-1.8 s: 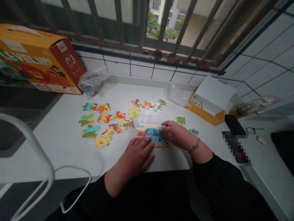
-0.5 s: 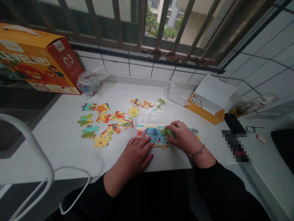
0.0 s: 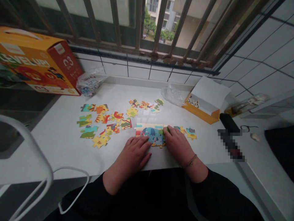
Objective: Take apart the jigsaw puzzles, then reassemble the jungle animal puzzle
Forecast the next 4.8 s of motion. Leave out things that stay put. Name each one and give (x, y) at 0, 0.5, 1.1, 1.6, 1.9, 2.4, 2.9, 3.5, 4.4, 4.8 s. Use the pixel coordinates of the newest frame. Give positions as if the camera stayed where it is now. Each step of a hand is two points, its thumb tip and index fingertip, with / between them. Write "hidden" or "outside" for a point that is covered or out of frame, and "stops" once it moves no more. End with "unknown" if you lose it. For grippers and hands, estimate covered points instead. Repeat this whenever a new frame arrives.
tree trunk puzzle piece with red edge: (126, 124) (126, 124) (126, 124) (126, 124) (127, 125) (128, 125) (162, 149) (171, 141) (166, 139) (166, 140)
left hand: (149, 153)/(151, 145) (148, 153)/(151, 145) (147, 155)/(150, 147) (129, 132)/(131, 125) (125, 129)/(127, 121) (128, 131)/(128, 119) (160, 155)/(163, 144) (159, 154)/(161, 143) (161, 155)/(164, 142) (162, 156)/(164, 143)
right hand: (169, 138)/(163, 129) (168, 139)/(161, 128) (158, 142)/(160, 130) (166, 141)/(168, 128) (176, 140)/(177, 131) (176, 144)/(177, 135) (166, 154)/(164, 146) (175, 146)/(169, 140) (171, 148)/(165, 140) (167, 148)/(163, 138)

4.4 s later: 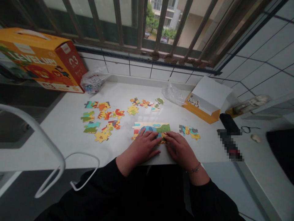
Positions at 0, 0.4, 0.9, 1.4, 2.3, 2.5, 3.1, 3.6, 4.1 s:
green foliage corner puzzle piece: (165, 128) (165, 128) (165, 128) (158, 124) (150, 123) stops
tree trunk puzzle piece with red edge: (165, 137) (162, 138) hidden hidden (149, 131) stops
assembled elephant puzzle section: (149, 130) (149, 130) (145, 131) (141, 129) (131, 128) stops
cream puzzle piece with blue cloud: (155, 108) (155, 108) (155, 108) (155, 108) (155, 108) (155, 108) (159, 110) (162, 111) (162, 111)
green treetop puzzle piece: (159, 101) (159, 101) (159, 101) (159, 101) (158, 101) (159, 101) (159, 101) (158, 102) (167, 118)
left hand: (159, 151)/(163, 140) (160, 152)/(163, 140) (158, 149)/(162, 140) (142, 142)/(147, 136) (133, 159)/(135, 149) stops
right hand: (169, 145)/(164, 137) (166, 145)/(162, 136) (165, 146)/(161, 136) (158, 139)/(155, 130) (160, 104)/(162, 103) (159, 103)/(161, 102) (162, 106)/(158, 100) (160, 105)/(161, 97) (171, 122)/(168, 109)

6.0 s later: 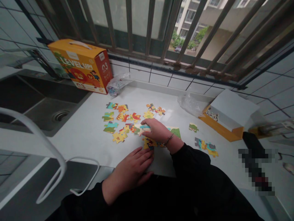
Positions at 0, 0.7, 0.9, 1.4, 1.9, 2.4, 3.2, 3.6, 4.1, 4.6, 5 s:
cream puzzle piece with blue cloud: (143, 129) (145, 128) (145, 128) (151, 128) stops
green treetop puzzle piece: (193, 128) (193, 128) (193, 128) (194, 127) (162, 126) (142, 128) stops
yellow puzzle piece with red and purple figure: (130, 128) (130, 128) (130, 128) (130, 128) (130, 128) (130, 128) (124, 125) stops
left hand: (151, 173)/(155, 160) (151, 175)/(156, 161) (151, 175)/(155, 162) (157, 177)/(161, 161) (158, 177)/(162, 160) (158, 178)/(162, 160) (135, 141)/(130, 130) (141, 146)/(139, 131) (144, 144)/(143, 132) (154, 169)/(161, 154) (156, 174)/(161, 158)
right hand: (143, 133)/(141, 125) (147, 133)/(149, 135) (150, 134)/(149, 133) (197, 132)/(194, 127) (165, 131)/(164, 125) (143, 133)/(144, 129) (143, 133)/(143, 129) (142, 133)/(142, 132) (178, 144)/(176, 140) (207, 162)/(205, 158) (196, 145)/(201, 141)

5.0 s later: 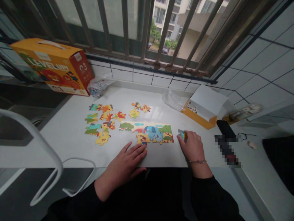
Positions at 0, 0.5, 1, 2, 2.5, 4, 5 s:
yellow puzzle piece with red and purple figure: (109, 125) (109, 125) (109, 125) (178, 141) (170, 148) stops
left hand: (143, 168)/(148, 153) (145, 171)/(148, 154) (145, 172)/(148, 154) (144, 170)/(148, 157) (144, 168)/(148, 157) (129, 142)/(130, 133) (117, 119)/(121, 109)
right hand: (180, 136)/(184, 133) (161, 123)/(161, 119) (116, 122)/(116, 117) (173, 144)/(177, 140) (168, 151)/(172, 145) (179, 144)/(180, 146) (177, 145)/(178, 147)

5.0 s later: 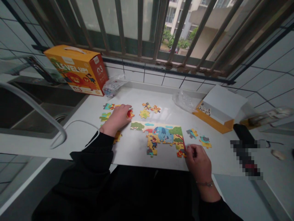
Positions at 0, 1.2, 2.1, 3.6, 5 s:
red lion mane puzzle piece: (130, 114) (166, 151) (160, 150) (162, 160) (164, 157)
left hand: (128, 118)/(132, 108) (156, 142)/(159, 136) (151, 164)/(156, 152) (150, 154)/(154, 152) (149, 154)/(153, 151)
right hand: (188, 147)/(189, 149) (169, 150)/(171, 147) (165, 148)/(167, 147) (166, 165)/(165, 159) (169, 162)/(169, 158)

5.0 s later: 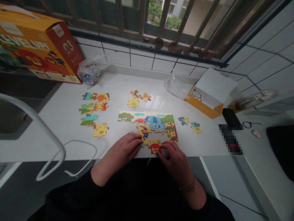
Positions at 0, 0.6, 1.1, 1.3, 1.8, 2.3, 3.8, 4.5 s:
red lion mane puzzle piece: (155, 147) (164, 140) (163, 139) (162, 139) (160, 135) stops
orange lion face puzzle piece: hidden hidden hidden hidden hidden (103, 108) (160, 147) (163, 146)
left hand: (140, 146)/(144, 143) (140, 146)/(144, 143) (139, 145)/(145, 143) (140, 145)/(144, 143) (127, 133)/(131, 130) (96, 112)/(99, 106) (159, 145)/(159, 144) (149, 139)/(153, 131)
right hand: (160, 151)/(160, 148) (167, 143)/(169, 140) (164, 146)/(164, 136) (163, 146)/(162, 137) (161, 141)/(161, 133) (162, 142)/(161, 133) (162, 151)/(160, 145) (170, 151)/(163, 148)

